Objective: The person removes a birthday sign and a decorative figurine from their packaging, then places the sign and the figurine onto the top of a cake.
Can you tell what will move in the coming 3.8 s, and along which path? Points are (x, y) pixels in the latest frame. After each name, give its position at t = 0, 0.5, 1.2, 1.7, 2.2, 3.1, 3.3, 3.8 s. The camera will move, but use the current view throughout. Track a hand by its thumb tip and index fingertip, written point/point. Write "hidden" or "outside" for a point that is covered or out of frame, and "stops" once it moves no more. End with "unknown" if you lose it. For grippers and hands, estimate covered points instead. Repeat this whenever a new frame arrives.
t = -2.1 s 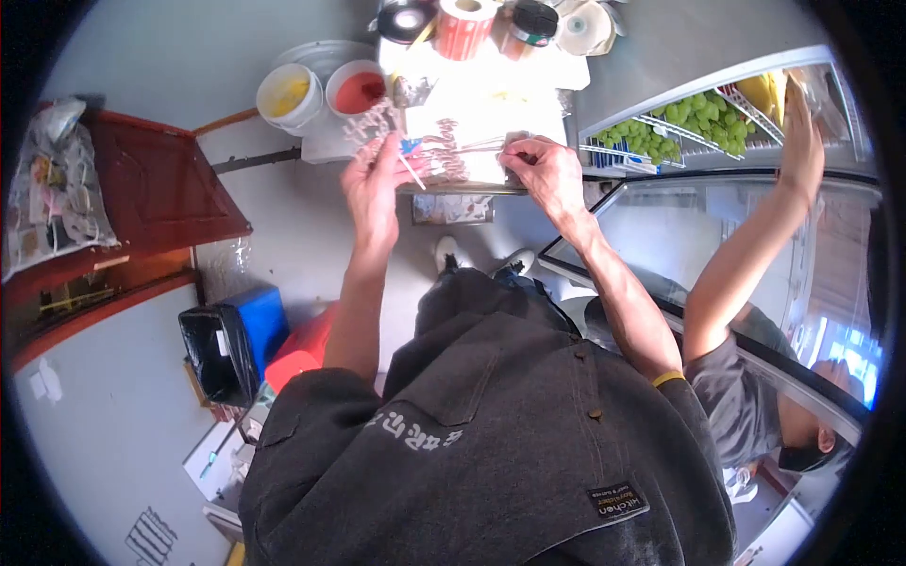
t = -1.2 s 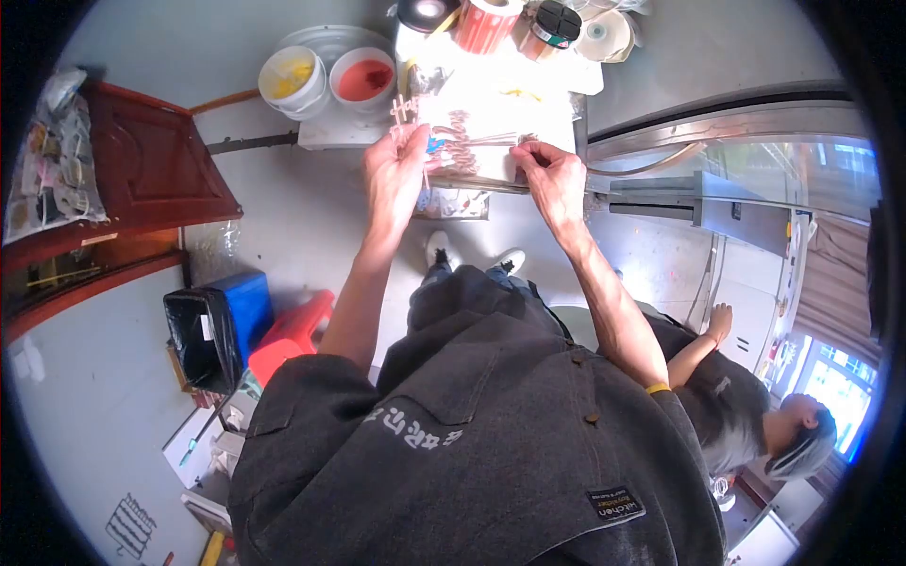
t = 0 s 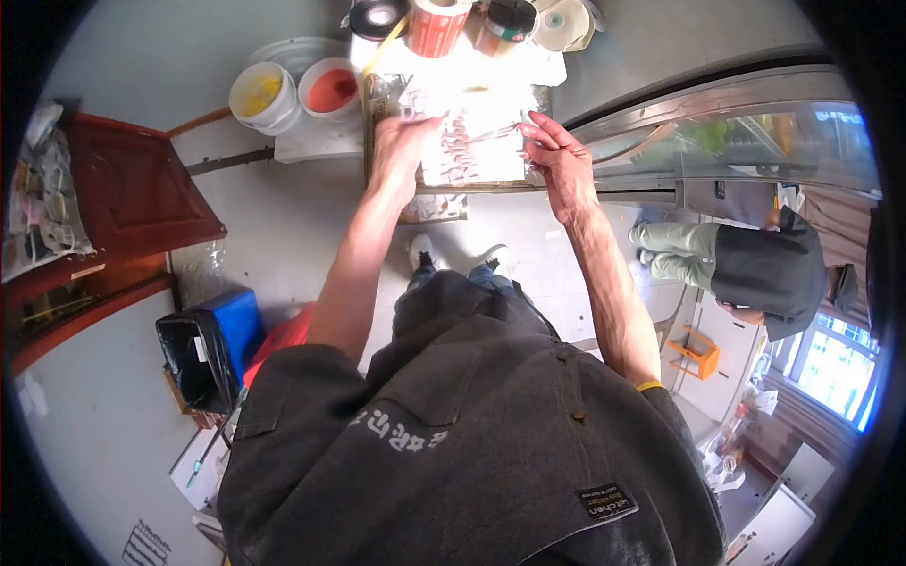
rose-gold Happy Birthday sign: (457, 141) (458, 142) (453, 142) (466, 142) (473, 138) (484, 143) (485, 143) (493, 142)
pale pink Happy Birthday sign: (411, 105) (412, 103) (408, 101) (406, 104) (412, 108) (414, 108) (419, 108) (431, 114)
right hand: (531, 149)/(529, 115) (519, 151)/(509, 116) (526, 146)/(519, 109) (554, 144)/(534, 108) (537, 151)/(535, 142) (531, 129)/(529, 138) (535, 128)/(524, 129) (542, 126)/(538, 133)

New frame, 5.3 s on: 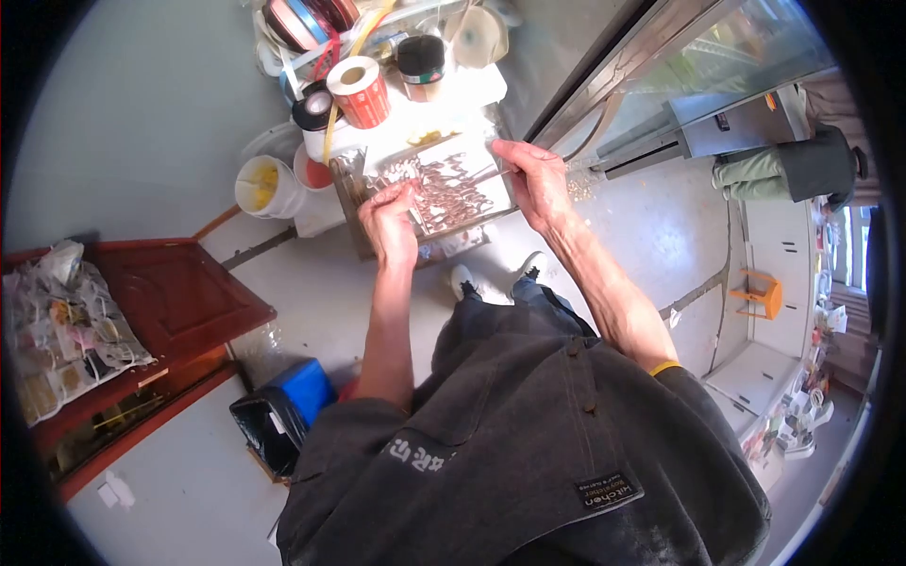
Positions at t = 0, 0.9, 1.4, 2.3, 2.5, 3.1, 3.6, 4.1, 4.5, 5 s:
rose-gold Happy Birthday sign: (450, 184) (515, 136) (557, 150) (353, 422) (317, 458) (262, 495) (310, 562) outside outside hidden
pale pink Happy Birthday sign: (392, 178) (359, 175) (314, 211) (352, 498) (356, 506) hidden hidden hidden hidden hidden
left hand: (406, 187)/(406, 180) (384, 186)/(383, 181) (328, 217)/(338, 204) (353, 499)/(351, 495) (355, 506)/(355, 502) (291, 495)/(289, 490) (309, 555)/(307, 551) outside outside outside
right hand: (498, 146)/(499, 151) (579, 128)/(577, 117) (631, 166)/(631, 145) (346, 409)/(340, 397) (300, 455)/(295, 442) (250, 485)/(249, 479) (283, 551)/(288, 546) outside outside outside

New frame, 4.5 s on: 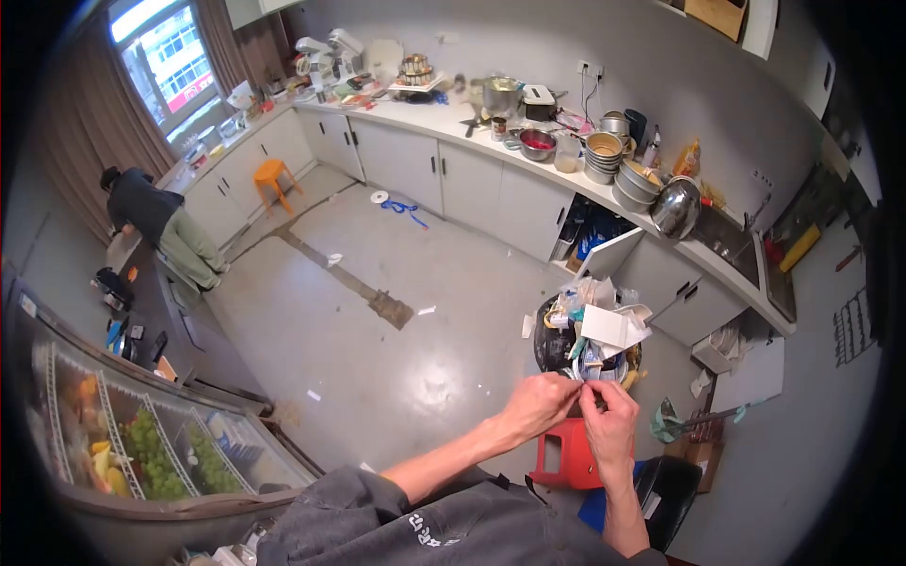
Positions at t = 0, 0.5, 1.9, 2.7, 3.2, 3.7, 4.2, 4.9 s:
rose-gold Happy Birthday sign: (592, 376) hidden (623, 472) (659, 469) (705, 485) (715, 477) (721, 471) (728, 475)
left hand: (575, 394)/(577, 389) (592, 395)/(598, 387) (651, 439)/(653, 434) (653, 463)/(655, 454) (707, 479)/(706, 470) (713, 472)/(712, 471) (721, 464)/(717, 465) (731, 467)/(727, 466)
right hand: (589, 389)/(591, 383) (606, 383)/(608, 383) (659, 446)/(665, 445) (675, 473)/(672, 469) (704, 489)/(700, 486) (719, 483)/(715, 482) (725, 478)/(722, 475) (736, 472)/(739, 466)

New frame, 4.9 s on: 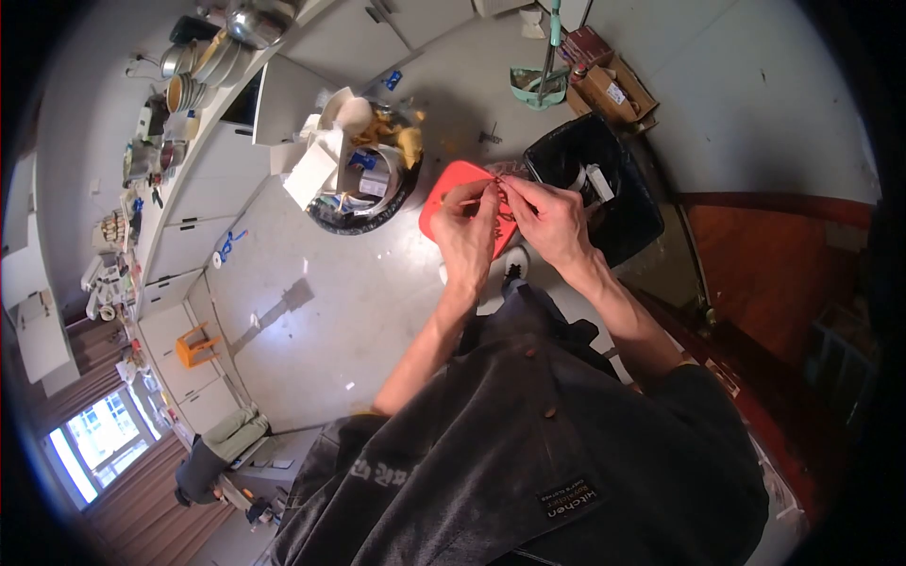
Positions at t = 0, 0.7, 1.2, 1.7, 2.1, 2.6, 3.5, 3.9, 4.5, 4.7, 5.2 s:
rose-gold Happy Birthday sign: (501, 208) (497, 208) (495, 191) (461, 164) (440, 141) (346, 170) (194, 360) (170, 348) (129, 321) (123, 306) (86, 256)
peeled protective film: hidden (525, 195) (529, 209) (572, 214) hidden hidden hidden hidden hidden hidden hidden
left hand: (494, 191)/(494, 187) (481, 194)/(489, 197) (475, 192)/(479, 190) (441, 187)/(447, 182) (422, 162)/(428, 155) (329, 200)/(336, 186) (198, 373)/(199, 366) (171, 362)/(171, 357) (132, 328)/(132, 325) (130, 319)/(130, 315) (133, 308)/(134, 304)
right hand: (512, 189)/(510, 175) (547, 200)/(533, 191) (560, 218)/(549, 218) (611, 207)/(599, 207) (541, 289)/(536, 291) (651, 199)/(651, 192) (268, 274)/(264, 267) (168, 334)/(173, 331) (126, 315)/(127, 313) (120, 302)/(121, 300) (86, 260)/(85, 254)

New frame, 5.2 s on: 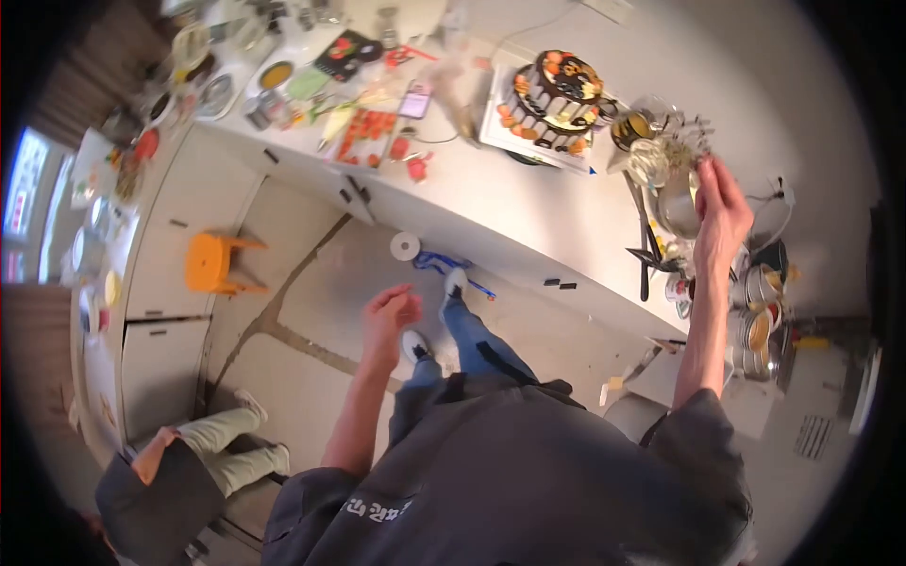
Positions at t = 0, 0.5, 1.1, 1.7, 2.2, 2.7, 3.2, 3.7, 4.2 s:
rose-gold Happy Birthday sign: (687, 139) (700, 127) (696, 123) (623, 55) (592, 55) (585, 67) (584, 71) (587, 65) (579, 64)
piping bag with brown filling: (463, 120) (463, 120) (465, 66) (482, 51) (477, 57) stops
left hand: (404, 297)/(409, 286) (456, 106)/(446, 116) (464, 56)/(458, 57) (466, 74)/(466, 65) (552, 50)/(567, 41) (572, 66)/(577, 53) (572, 68)/(574, 56) (567, 69)/(575, 56) (463, 116)/(464, 112)
right hand: (702, 167)/(705, 156) (711, 118)/(712, 114) (699, 113)/(698, 111) (632, 34)/(632, 30) (606, 35)/(605, 34) (602, 46)/(601, 45) (601, 50)/(598, 49) (601, 51)/(600, 47) (653, 111)/(650, 111)

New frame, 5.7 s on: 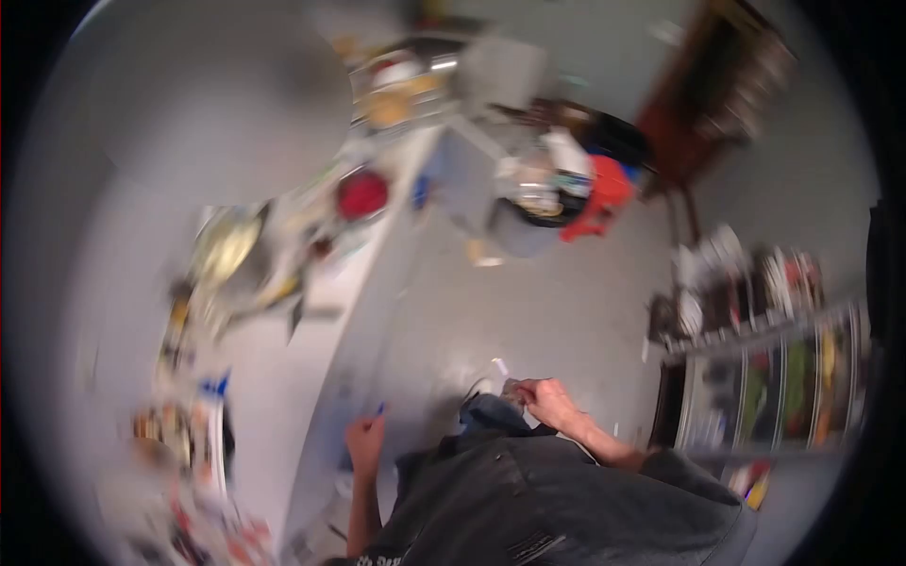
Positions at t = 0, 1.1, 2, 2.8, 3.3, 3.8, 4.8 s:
small decorative pick in clear wrapper: hidden hidden hidden (777, 65) (778, 65) (787, 70) (740, 124)
left hand: (380, 421)/(380, 431) (687, 161)/(686, 162) (758, 82)/(760, 80) (779, 65)/(781, 60) (777, 63)/(778, 59) (784, 75)/(786, 72) (742, 135)/(740, 134)
right hand: (524, 393)/(522, 386) (718, 209)/(715, 210) (792, 106)/(792, 103) (776, 66)/(776, 65) (783, 66)/(783, 63) (795, 76)/(795, 74) (740, 120)/(736, 115)

